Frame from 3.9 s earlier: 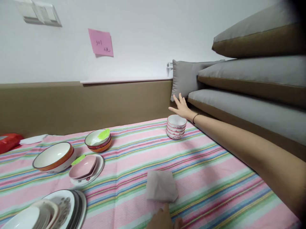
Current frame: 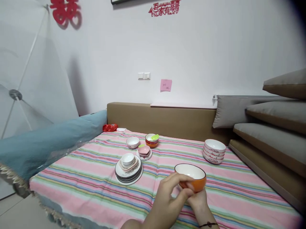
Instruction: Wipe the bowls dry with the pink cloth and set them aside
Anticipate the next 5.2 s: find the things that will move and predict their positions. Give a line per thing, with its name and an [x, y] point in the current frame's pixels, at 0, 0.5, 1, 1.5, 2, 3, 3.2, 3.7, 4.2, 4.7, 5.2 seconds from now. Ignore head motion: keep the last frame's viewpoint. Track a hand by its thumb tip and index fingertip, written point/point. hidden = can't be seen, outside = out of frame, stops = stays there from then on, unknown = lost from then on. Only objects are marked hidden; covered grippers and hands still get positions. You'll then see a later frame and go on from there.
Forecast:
orange bowl with white inside: [191, 176] [196, 175] [192, 175] [176, 178] [168, 175] [162, 173] [160, 169] [156, 167] [159, 166] [165, 170] [165, 173]
pale pink cloth: [191, 184] [191, 184] [191, 184] [191, 184] [191, 184] [191, 184] [191, 184] [185, 180] [192, 173] [191, 181] [175, 163]
right hand: [196, 173]/[181, 167] [204, 173]/[193, 165] [202, 174]/[190, 167] [185, 169]/[177, 169] [182, 170]/[181, 162] [170, 171]/[171, 161] [177, 168]/[179, 160] [183, 188]/[184, 174] [201, 167]/[194, 165] [198, 174]/[195, 170] [175, 173]/[171, 161]

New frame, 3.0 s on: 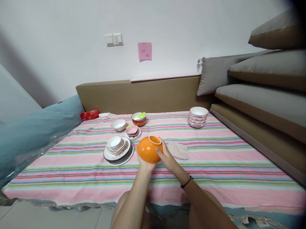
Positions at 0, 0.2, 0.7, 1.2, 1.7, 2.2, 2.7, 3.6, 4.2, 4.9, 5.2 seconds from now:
orange bowl with white inside: [150, 149] [148, 146] [143, 146] [147, 144] [153, 146] [153, 148] [143, 144] [153, 148] [152, 147] [153, 149] [154, 149]
pale pink cloth: [178, 151] [178, 151] [172, 149] [178, 142] [177, 149] [160, 138] [170, 142] [164, 142] [178, 144] [163, 143] [172, 149]
left hand: [140, 145]/[148, 139] [136, 143]/[144, 137] [132, 142]/[140, 137] [135, 140]/[143, 135] [141, 141]/[149, 137] [143, 142]/[152, 137] [133, 140]/[139, 137] [143, 144]/[149, 142] [138, 142]/[146, 137] [141, 142]/[152, 138] [142, 141]/[152, 137]
right hand: [157, 146]/[157, 137] [163, 142]/[166, 134] [171, 156]/[171, 144] [186, 135]/[180, 135] [183, 142]/[180, 140] [162, 148]/[156, 137] [178, 135]/[172, 134] [160, 146]/[161, 136] [181, 138]/[180, 135] [163, 146]/[158, 138] [176, 142]/[171, 143]

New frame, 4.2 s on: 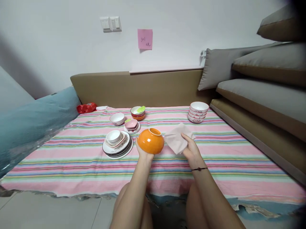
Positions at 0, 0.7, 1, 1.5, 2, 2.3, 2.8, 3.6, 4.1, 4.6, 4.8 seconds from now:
orange bowl with white inside: [151, 141] [153, 143] [153, 143] [159, 142] [158, 140] [160, 140] [163, 143] [159, 136] [156, 138] [155, 137] [153, 138]
pale pink cloth: [178, 139] [164, 138] [173, 143] [171, 135] [169, 151] [168, 154] [166, 160] [171, 147] [171, 146] [169, 135] [168, 136]
left hand: [137, 136]/[146, 131] [140, 136]/[151, 132] [141, 135]/[151, 131] [147, 133]/[158, 131] [155, 131]/[149, 124] [172, 143]/[164, 126] [176, 145]/[177, 140] [163, 136]/[163, 138] [146, 131]/[148, 129] [146, 131]/[149, 129] [143, 131]/[146, 129]
right hand: [181, 133]/[180, 130] [163, 141]/[158, 133] [177, 137]/[171, 137] [168, 137]/[165, 129] [167, 136]/[163, 133] unknown

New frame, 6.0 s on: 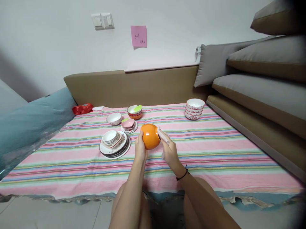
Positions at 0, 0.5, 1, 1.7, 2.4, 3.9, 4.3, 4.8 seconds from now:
orange bowl with white inside: [150, 137] [146, 136] [152, 136] [150, 147] outside outside outside outside
pale pink cloth: [163, 136] [161, 138] [165, 134] [171, 159] outside outside [206, 222] outside
left hand: [142, 130]/[145, 129] [135, 131]/[139, 126] [142, 130]/[146, 126] [137, 141]/[140, 139] outside outside outside outside
right hand: [161, 138]/[159, 128] [162, 144]/[153, 137] [164, 140]/[160, 128] [172, 142]/[164, 141] outside outside/[193, 224] outside/[194, 201] outside/[186, 219]

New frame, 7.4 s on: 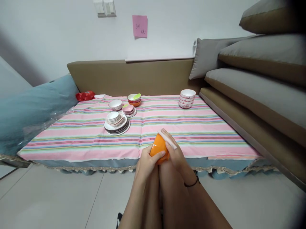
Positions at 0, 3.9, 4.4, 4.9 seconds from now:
orange bowl with white inside: [159, 149] hidden hidden [158, 118]

